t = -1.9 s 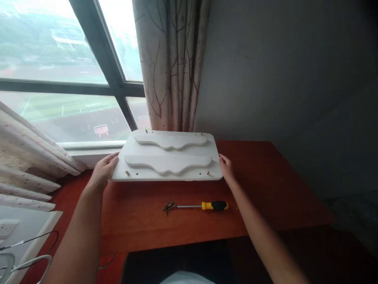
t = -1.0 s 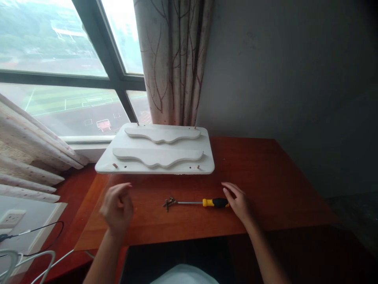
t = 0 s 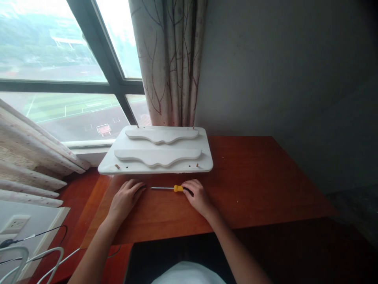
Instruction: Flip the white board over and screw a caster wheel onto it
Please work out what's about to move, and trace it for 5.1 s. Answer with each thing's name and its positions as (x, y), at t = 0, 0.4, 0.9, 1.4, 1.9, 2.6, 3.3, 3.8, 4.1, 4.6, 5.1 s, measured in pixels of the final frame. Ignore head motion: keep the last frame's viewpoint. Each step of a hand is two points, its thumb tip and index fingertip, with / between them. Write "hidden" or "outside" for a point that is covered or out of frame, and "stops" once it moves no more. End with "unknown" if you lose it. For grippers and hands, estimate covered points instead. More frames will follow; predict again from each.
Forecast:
left hand: (145, 188)/(146, 185) (146, 188)/(145, 182) (158, 200)/(162, 194) (195, 204)/(189, 214) (194, 203)/(188, 213) (196, 203)/(190, 212) stops
right hand: (184, 190)/(179, 187) (187, 194)/(182, 186) (198, 195)/(194, 183) (196, 202)/(201, 213) (198, 200)/(204, 211) (199, 198)/(203, 209) stops

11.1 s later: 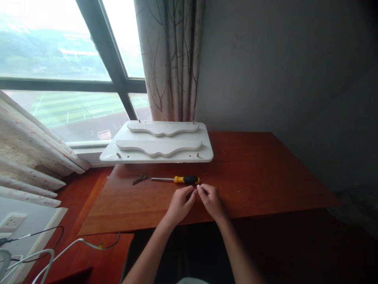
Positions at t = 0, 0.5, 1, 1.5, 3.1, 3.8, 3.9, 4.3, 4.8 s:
white rectangular board: (159, 141) (159, 141) (160, 141) (160, 142) (159, 142) (159, 142) (158, 142) (167, 146) (186, 153)
yellow and black screwdriver: (178, 180) (178, 180) (178, 180) (178, 180) (212, 190) stops
bunch of dark screws: (140, 179) (140, 179) (140, 179) (140, 179) (178, 194) (175, 196) stops
left hand: (197, 191)/(193, 200) (190, 187)/(191, 194) (106, 157)/(98, 153) unknown
right hand: (198, 186)/(201, 198) (207, 181)/(202, 189) (212, 150)/(213, 145) (214, 157)/(211, 155) (226, 191)/(219, 186) (219, 157)/(218, 152) (213, 153)/(213, 147) (220, 153)/(219, 148) (242, 160)/(239, 155)

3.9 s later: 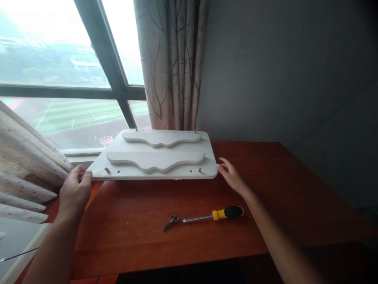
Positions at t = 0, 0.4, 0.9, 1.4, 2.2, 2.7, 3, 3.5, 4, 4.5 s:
white rectangular board: (156, 153) (166, 157) (187, 165) (190, 168) stops
white scalloped rail: (162, 139) (162, 139) (162, 139) (162, 139) (162, 139) (190, 149) (189, 149) (188, 144) (190, 133) (190, 133)
right hand: (218, 166)/(217, 159) (226, 167)/(224, 160) (252, 175)/(248, 168) (260, 181)/(254, 173) (258, 179)/(256, 170) (229, 154)/(227, 146) (226, 153)/(224, 146) (227, 148)/(223, 143) (226, 136)/(223, 133) (225, 136)/(223, 133)

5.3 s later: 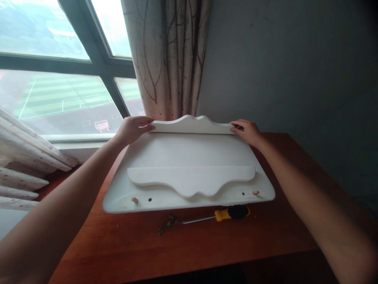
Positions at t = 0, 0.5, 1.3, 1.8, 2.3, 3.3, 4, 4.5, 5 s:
right hand: (231, 129)/(228, 125) (231, 129)/(228, 126) (231, 130)/(228, 126) (231, 130)/(227, 126) (231, 130)/(227, 127) (230, 132)/(229, 132) (247, 161)/(244, 150) (252, 182)/(248, 170) (252, 175)/(246, 165)

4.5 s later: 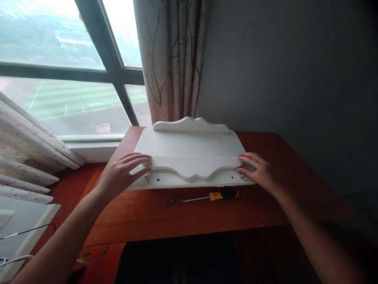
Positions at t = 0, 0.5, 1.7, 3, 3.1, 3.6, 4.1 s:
white scalloped rail: (193, 166) (193, 162) (193, 152) (196, 166) (196, 168) (196, 170) (197, 173)
right hand: (239, 168)/(236, 159) (239, 163)/(235, 156) (235, 154)/(231, 149) (249, 170)/(243, 163) (249, 170)/(243, 163) (249, 172)/(244, 165) (248, 175)/(242, 168)

